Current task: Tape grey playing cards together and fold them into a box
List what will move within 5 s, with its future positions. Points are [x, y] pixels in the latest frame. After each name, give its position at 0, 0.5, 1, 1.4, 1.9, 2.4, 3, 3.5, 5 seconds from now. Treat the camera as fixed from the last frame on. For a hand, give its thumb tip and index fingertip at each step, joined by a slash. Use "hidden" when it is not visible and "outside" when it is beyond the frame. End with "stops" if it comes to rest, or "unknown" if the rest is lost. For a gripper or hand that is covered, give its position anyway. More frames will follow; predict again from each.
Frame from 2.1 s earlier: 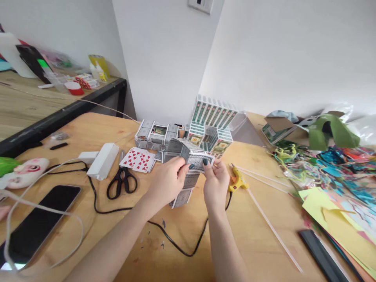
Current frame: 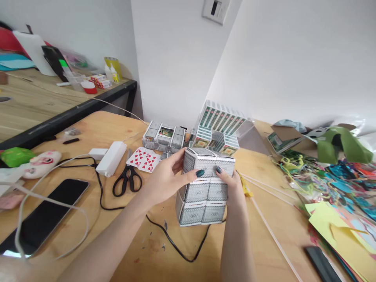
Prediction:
grey playing-card box: [205, 188] [208, 189] [205, 196] [199, 201] [188, 182] [190, 181] [189, 183] [190, 182] [188, 161]
left hand: [198, 174]/[198, 151] [201, 176]/[199, 149] [188, 162]/[201, 156] [190, 158]/[190, 155] [197, 166]/[194, 167] [194, 159]/[198, 161] [189, 156]/[192, 164] [193, 157]/[198, 161] [190, 157]/[186, 166]

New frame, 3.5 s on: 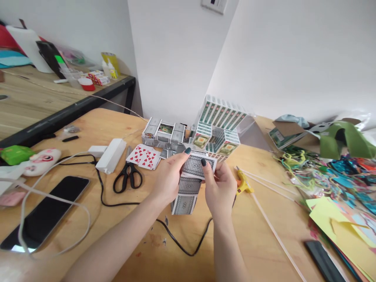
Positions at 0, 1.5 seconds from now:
grey playing-card box: [189, 179] [187, 157]
left hand: [192, 153]/[197, 157] [189, 153]/[185, 162]
right hand: [207, 164]/[207, 172] [191, 182]/[189, 162]

